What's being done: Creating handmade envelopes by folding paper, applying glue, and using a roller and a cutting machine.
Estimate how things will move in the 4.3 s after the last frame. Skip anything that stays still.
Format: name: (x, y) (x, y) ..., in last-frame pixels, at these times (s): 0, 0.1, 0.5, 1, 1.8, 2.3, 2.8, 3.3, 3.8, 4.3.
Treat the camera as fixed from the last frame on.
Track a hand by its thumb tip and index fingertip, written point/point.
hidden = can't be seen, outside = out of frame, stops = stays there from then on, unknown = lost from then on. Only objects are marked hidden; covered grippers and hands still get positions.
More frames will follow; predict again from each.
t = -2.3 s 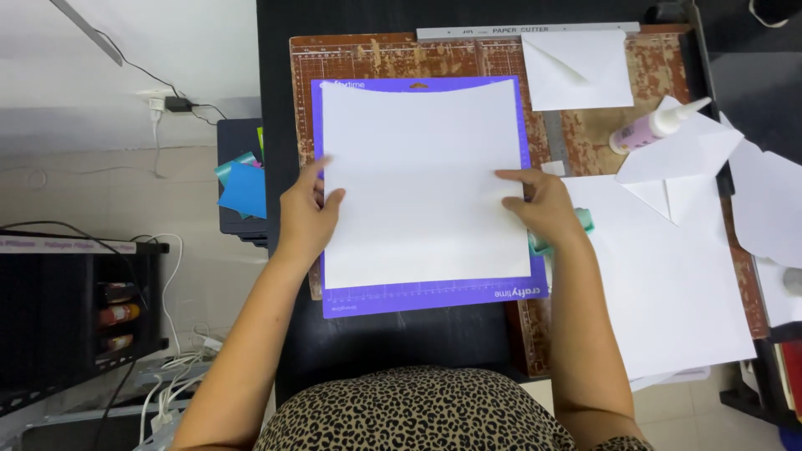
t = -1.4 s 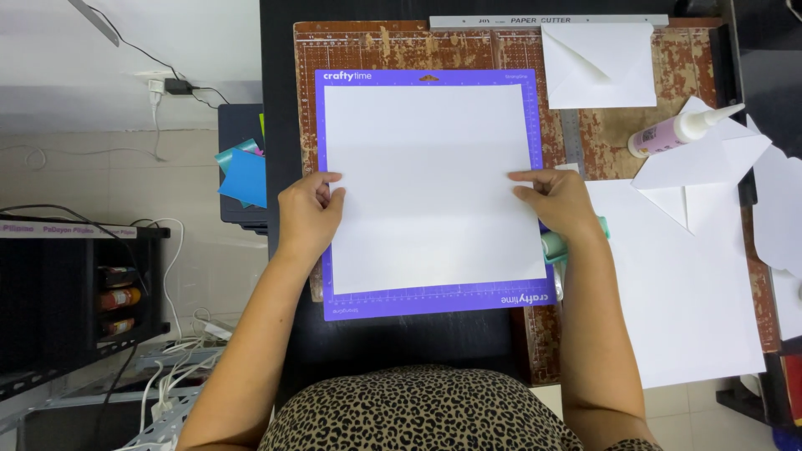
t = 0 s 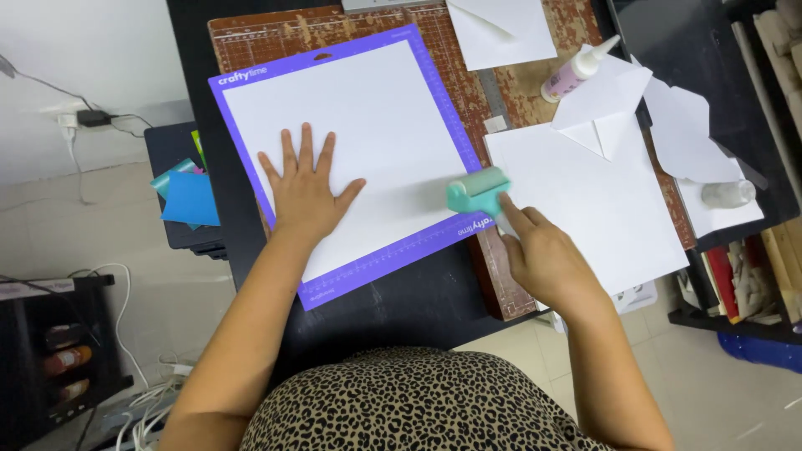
teal hand roller: (484, 197) (483, 172) (464, 212) (386, 64) (441, 238) (267, 67) (394, 255) (240, 108) (312, 240) (464, 272)
left hand: (363, 180)/(331, 137) (362, 181)/(329, 136) (369, 193)/(324, 134) (373, 191)/(324, 130) (316, 234)/(272, 188) (316, 254)/(271, 210) (298, 253)/(275, 204) (314, 272)/(267, 217) (265, 248)/(260, 217) (302, 197)/(242, 177)
right hand: (511, 236)/(504, 193) (496, 222)/(486, 184) (484, 241)/(498, 199) (407, 82)/(402, 56) (464, 257)/(449, 230) (301, 78)/(299, 74) (417, 279)/(407, 250) (271, 120)/(281, 124) (338, 277)/(327, 229) (498, 275)/(477, 246)

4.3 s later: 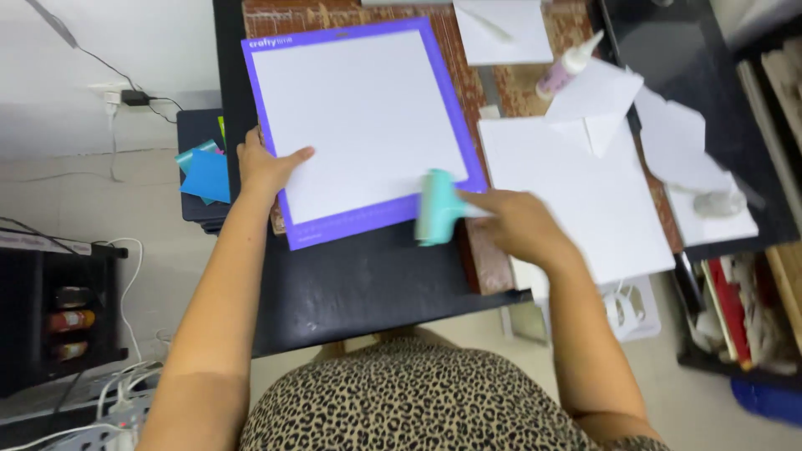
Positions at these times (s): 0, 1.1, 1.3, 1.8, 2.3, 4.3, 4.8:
white square paper sheet: (357, 123) outside outside (269, 351) (229, 200) (215, 178) (215, 178)
purple cutting mat: (361, 130) outside outside (282, 354) (242, 203) (228, 178) (228, 178)
left hand: (310, 154)/(259, 133) outside outside outside/(158, 445) (192, 298)/(129, 283) unknown
right hand: (479, 221)/(462, 195) (275, 411)/(246, 388) (339, 349)/(301, 320) (377, 264)/(339, 224) (327, 132)/(291, 105) (257, 10)/outside (260, 10)/outside

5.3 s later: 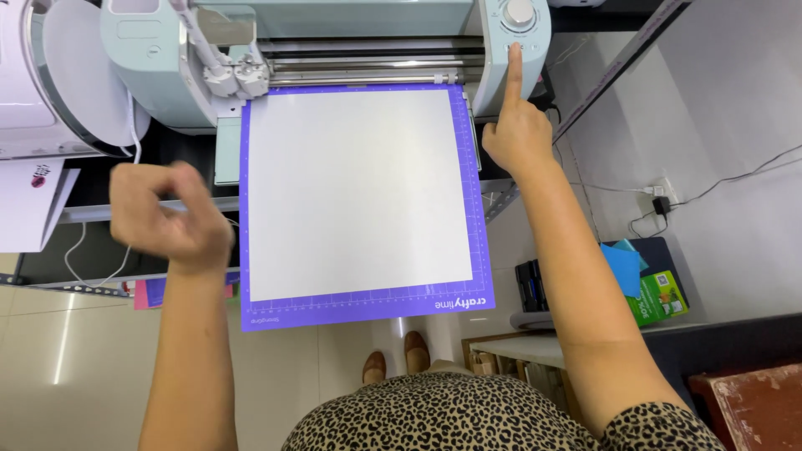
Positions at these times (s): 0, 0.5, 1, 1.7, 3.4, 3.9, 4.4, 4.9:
left hand: (171, 174)/(185, 192) (174, 143)/(178, 148) stops
right hand: (501, 125)/(519, 48) (495, 124)/(514, 46) (504, 124)/(520, 46) (501, 124)/(522, 46) (478, 198)/(490, 131) (458, 320)/(465, 289) (616, 342)/(620, 327) (789, 389)/outside

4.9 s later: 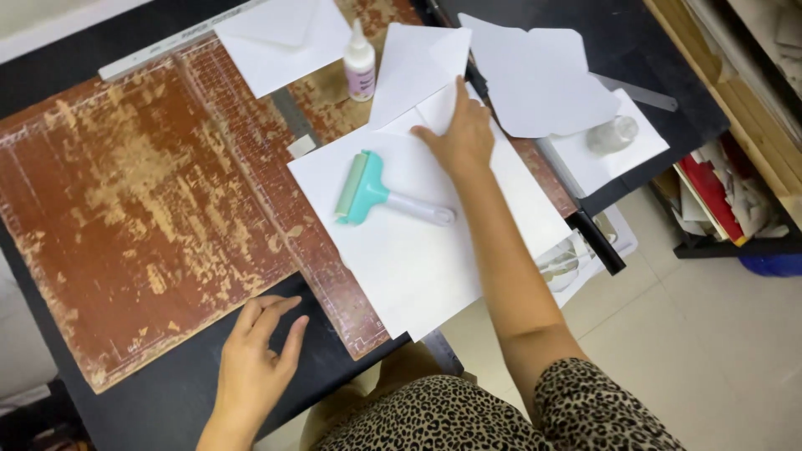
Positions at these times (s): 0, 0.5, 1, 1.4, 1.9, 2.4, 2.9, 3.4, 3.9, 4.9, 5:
white folded envelope: (420, 78) (450, 96) (293, 203) (285, 224) (260, 238) (175, 235) (136, 243) stops
white folded envelope: (286, 40) (286, 40) (286, 40) (286, 40) (286, 40) (286, 40) (286, 40) (313, 38) (320, 37) (245, 76) (282, 133)
left hand: (300, 321)/(299, 300) (294, 295)/(287, 265) (292, 271)/(222, 211) (210, 310)/(197, 238) (233, 292)/(197, 253) (175, 231)/(145, 196) (272, 93)/(250, 85) (288, 80)/(241, 45) (288, 69)/(266, 59) (210, 170)/(200, 150) (236, 211)/(227, 192)
right hand: (415, 129)/(463, 80) (479, 162)/(490, 148) (355, 268)/(363, 228) (346, 277)/(354, 228) (314, 286)/(310, 266) (433, 211)/(430, 203) (422, 220)/(417, 214) (423, 220)/(415, 215) (416, 225)/(411, 220) (418, 230)/(417, 225) (428, 228)/(421, 221)

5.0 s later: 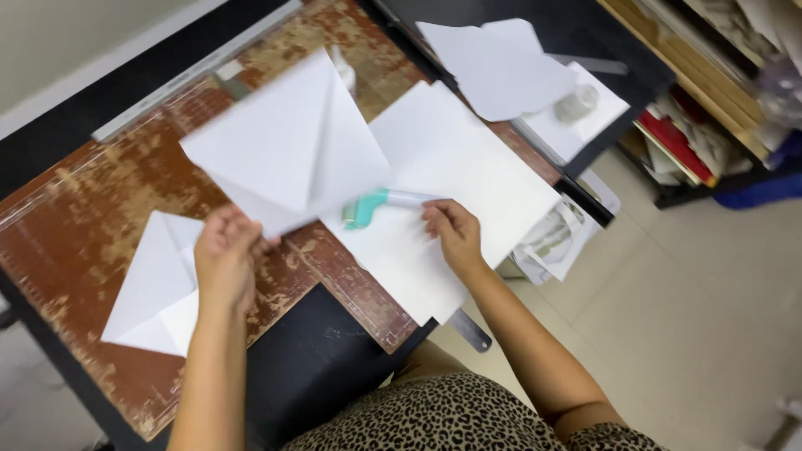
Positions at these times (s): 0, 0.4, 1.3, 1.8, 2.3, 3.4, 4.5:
white folded envelope: (286, 145) (416, 257) (616, 116) (594, 124) (574, 106) stops
small clear jar: (576, 103) (576, 103) (554, 96) (706, 82) (626, 85) (669, 58) (661, 75)
left hand: (255, 226)/(243, 210) (366, 287)/(362, 256) (592, 100)/(589, 102) (572, 115)/(573, 106) (558, 100)/(563, 91) (609, 135)/(579, 75) (604, 161)/(553, 99)
right hand: (433, 210)/(425, 206) (472, 263)/(478, 229) (593, 88)/(591, 81) (706, 71)/(712, 69) (627, 79)/(629, 69) (652, 64)/(671, 45) (557, 108)/(552, 79)

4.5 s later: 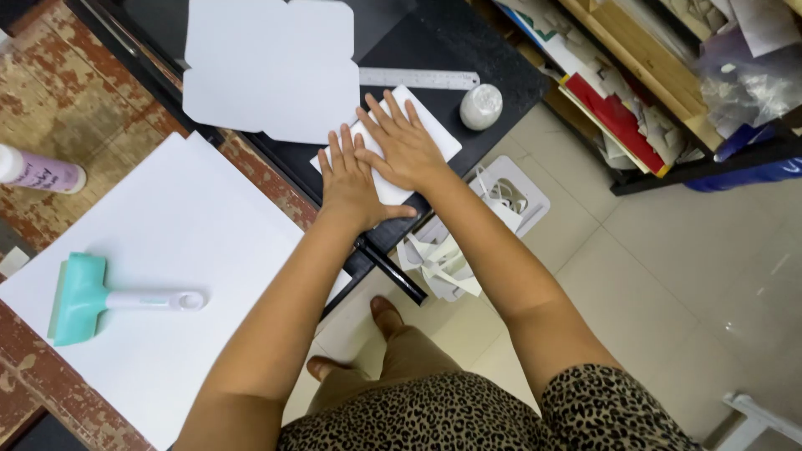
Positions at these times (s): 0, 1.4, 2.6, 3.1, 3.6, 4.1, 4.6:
white folded envelope: (388, 144) (388, 144) (388, 144) (388, 144) (388, 144) (388, 144) (379, 161)
stack of white envelopes: (388, 148) (388, 148) (388, 148) (388, 148) (388, 148) (388, 148) (329, 178)
left hand: (416, 218)/(356, 138) (390, 245)/(338, 154) unknown
right hand: (351, 155)/(355, 111) (455, 117)/(488, 63) unknown

